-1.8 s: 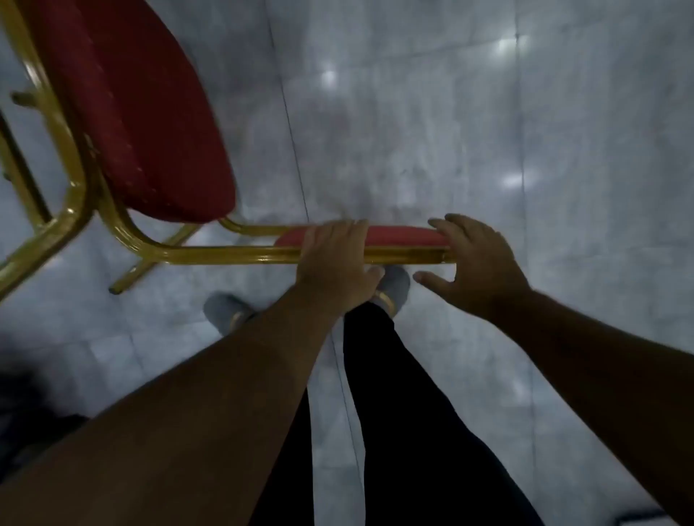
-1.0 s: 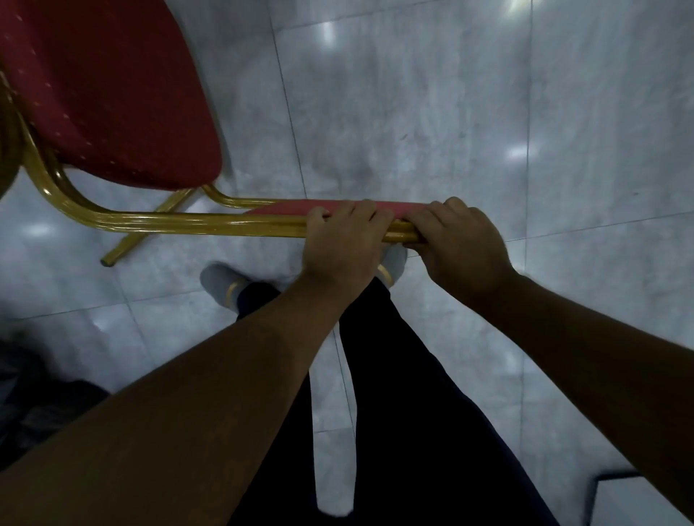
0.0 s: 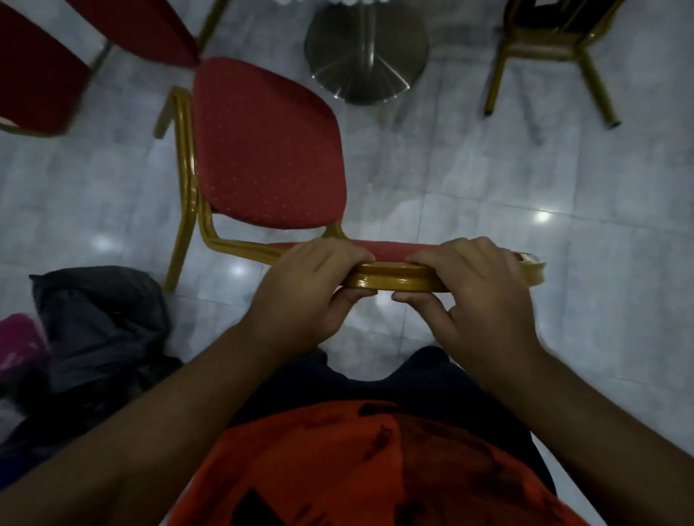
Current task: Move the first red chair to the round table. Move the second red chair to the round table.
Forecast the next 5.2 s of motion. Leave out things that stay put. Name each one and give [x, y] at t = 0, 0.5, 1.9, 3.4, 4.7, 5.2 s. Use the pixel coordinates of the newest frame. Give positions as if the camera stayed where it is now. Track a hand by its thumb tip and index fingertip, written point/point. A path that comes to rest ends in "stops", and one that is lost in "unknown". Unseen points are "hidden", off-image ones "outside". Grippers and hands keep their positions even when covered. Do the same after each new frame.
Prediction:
red chair with gold frame: [276, 190] [57, 218] [204, 130] [211, 35] [322, 134] [322, 134]
left hand: [368, 279]/[365, 257] [144, 346]/[137, 308] [203, 263]/[203, 245] [212, 107]/[201, 116] [674, 25]/[644, 12] outside
right hand: [399, 283]/[412, 261] [227, 338]/[235, 295] [233, 267]/[271, 247] [254, 111]/[285, 128] outside outside

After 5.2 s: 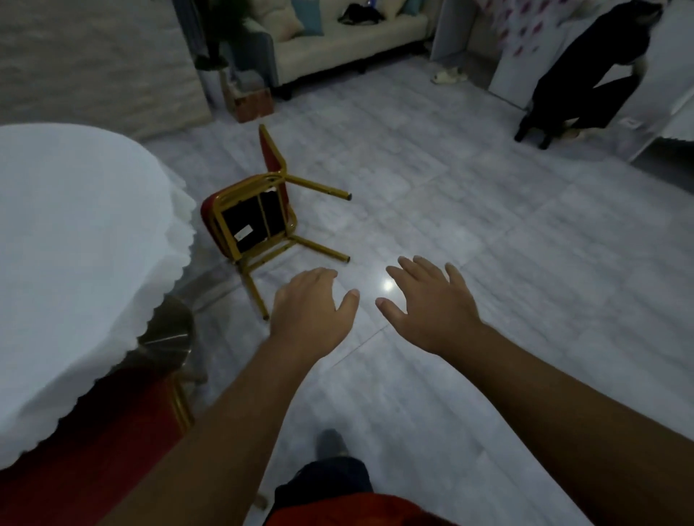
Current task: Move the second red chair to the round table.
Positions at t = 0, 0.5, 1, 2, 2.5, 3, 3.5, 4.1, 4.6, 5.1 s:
red chair with gold frame: [255, 212] [255, 212] [255, 212] [255, 212] [255, 212] [255, 212] [267, 204] [265, 192] [265, 143] [307, 120]
left hand: [353, 286]/[333, 269] [420, 163]/[401, 155] [419, 101]/[400, 101] [344, 38]/[330, 46] [280, 41]/[270, 52] [260, 85]/[254, 94] [266, 127]/[260, 140] [267, 129]/[265, 132] [272, 83]/[266, 84] [317, 38]/[311, 47]
right hand: [379, 294]/[390, 261] [427, 170]/[436, 153] [427, 103]/[426, 94] [346, 35]/[337, 36] [284, 39]/[274, 39] [260, 84]/[250, 87] [268, 131]/[257, 135] [267, 126]/[261, 128] [262, 68]/[258, 74] [315, 37]/[306, 43]

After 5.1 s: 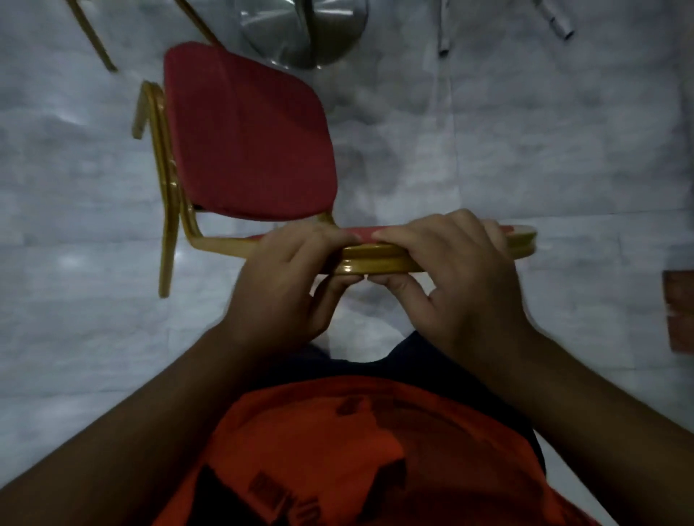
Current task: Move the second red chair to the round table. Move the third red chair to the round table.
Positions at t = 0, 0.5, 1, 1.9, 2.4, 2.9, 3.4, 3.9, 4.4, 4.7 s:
red chair with gold frame: [260, 179] [162, 199] [143, 206] [232, 137] [260, 75] [250, 44] [243, 40] [278, 108] stops
left hand: [355, 262]/[352, 236] [81, 358]/[82, 310] [0, 348]/outside [125, 207]/[125, 214] [156, 56]/[144, 78] outside/[135, 23] outside/[152, 14] outside outside outside
right hand: [376, 265]/[384, 232] [155, 343]/[145, 293] [55, 335]/[110, 297] [178, 203]/[222, 206] [209, 46]/[251, 69] outside/[247, 18] outside/[246, 11] outside outside outside

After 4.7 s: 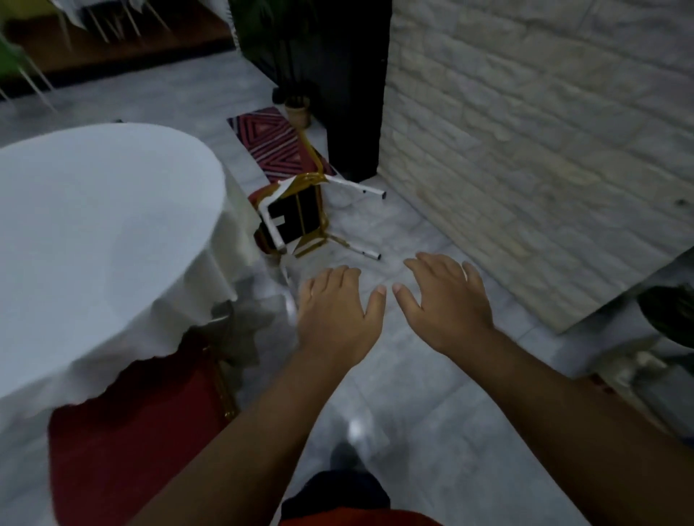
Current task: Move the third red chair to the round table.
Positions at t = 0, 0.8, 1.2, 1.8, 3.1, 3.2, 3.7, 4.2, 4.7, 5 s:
red chair with white-wrapped legs: [291, 212] [291, 212] [291, 212] [291, 212] [306, 223] [307, 223] [303, 210] [298, 193] [324, 195] [345, 214]
left hand: [379, 287]/[358, 275] [440, 118]/[420, 125] [410, 91]/[394, 98] [368, 71]/[356, 81] [308, 138]/[302, 144] [307, 139]/[303, 145] [305, 123]/[302, 127] [309, 92]/[303, 97] [349, 68]/[344, 78] [394, 91]/[386, 93]
right hand: [399, 284]/[409, 260] [452, 124]/[450, 121] [423, 87]/[420, 87] [375, 70]/[367, 66] [309, 138]/[299, 142] [307, 138]/[301, 141] [301, 118]/[299, 123] [304, 81]/[300, 88] [350, 64]/[341, 73] [388, 73]/[382, 79]

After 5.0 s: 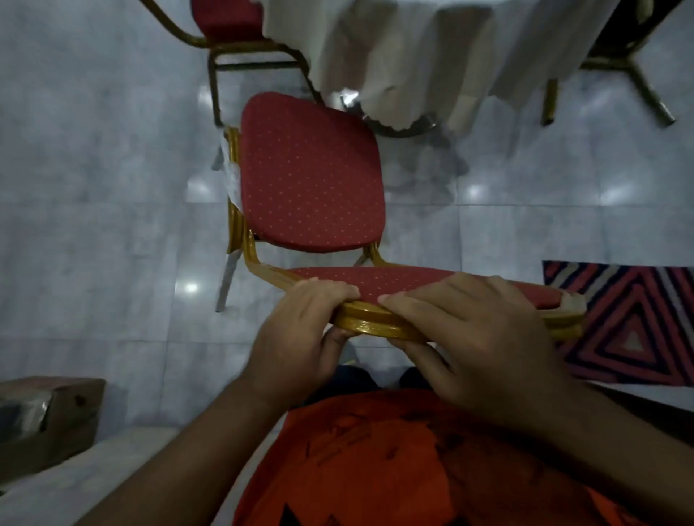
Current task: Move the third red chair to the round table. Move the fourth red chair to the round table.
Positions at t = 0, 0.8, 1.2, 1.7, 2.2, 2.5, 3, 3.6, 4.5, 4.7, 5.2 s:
red chair with white-wrapped legs: [314, 206] [263, 221] [290, 229] [396, 209] [412, 181] [413, 169] [412, 161] [413, 152] [427, 148] [427, 148] hidden
left hand: [351, 319]/[354, 290] [259, 361]/[233, 336] [295, 357]/[271, 343] [430, 336]/[409, 311] [469, 234]/[442, 233] [471, 199]/[444, 205] [471, 172]/[439, 180] [471, 174]/[442, 185] outside outside outside
right hand: [400, 331]/[390, 297] [325, 359]/[319, 320] [350, 335]/[351, 304] [484, 342]/[479, 315] [523, 234]/[523, 239] [530, 197]/[529, 205] [524, 169]/[526, 184] [528, 172]/[529, 184] outside outside outside

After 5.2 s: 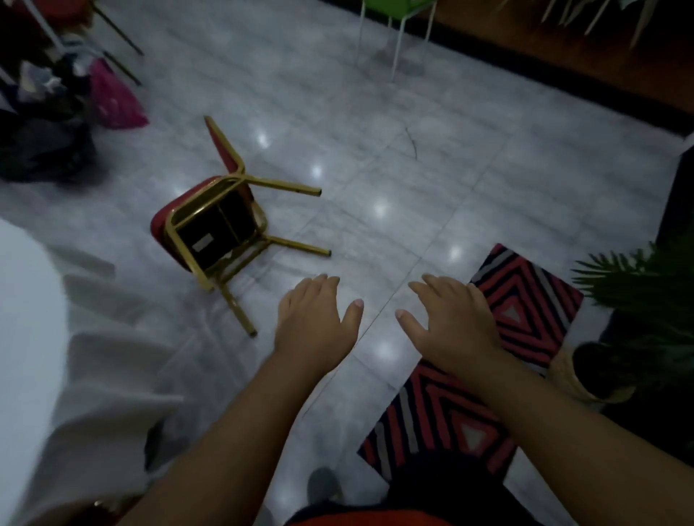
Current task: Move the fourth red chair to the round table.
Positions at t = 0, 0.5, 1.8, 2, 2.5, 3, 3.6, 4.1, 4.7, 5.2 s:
red chair with gold frame: [211, 222] [211, 222] [211, 222] [211, 222] [211, 222] [233, 224] [217, 198] [232, 178] [292, 184] [299, 196]
left hand: [357, 298]/[336, 276] [386, 145]/[363, 144] [232, 18]/[225, 33] [208, 31]/[200, 45] [198, 85]/[190, 98] [215, 126]/[213, 134] [203, 88]/[200, 94] [221, 42]/[215, 52] [308, 24]/[298, 31] [332, 52]/[326, 56]
right hand: [400, 308]/[413, 279] [416, 135]/[412, 128] [230, 7]/[219, 9] [204, 19]/[193, 19] [198, 79]/[184, 81] [213, 122]/[209, 128] [193, 76]/[192, 86] [204, 31]/[198, 41] [298, 12]/[288, 23] [303, 23]/[293, 42]

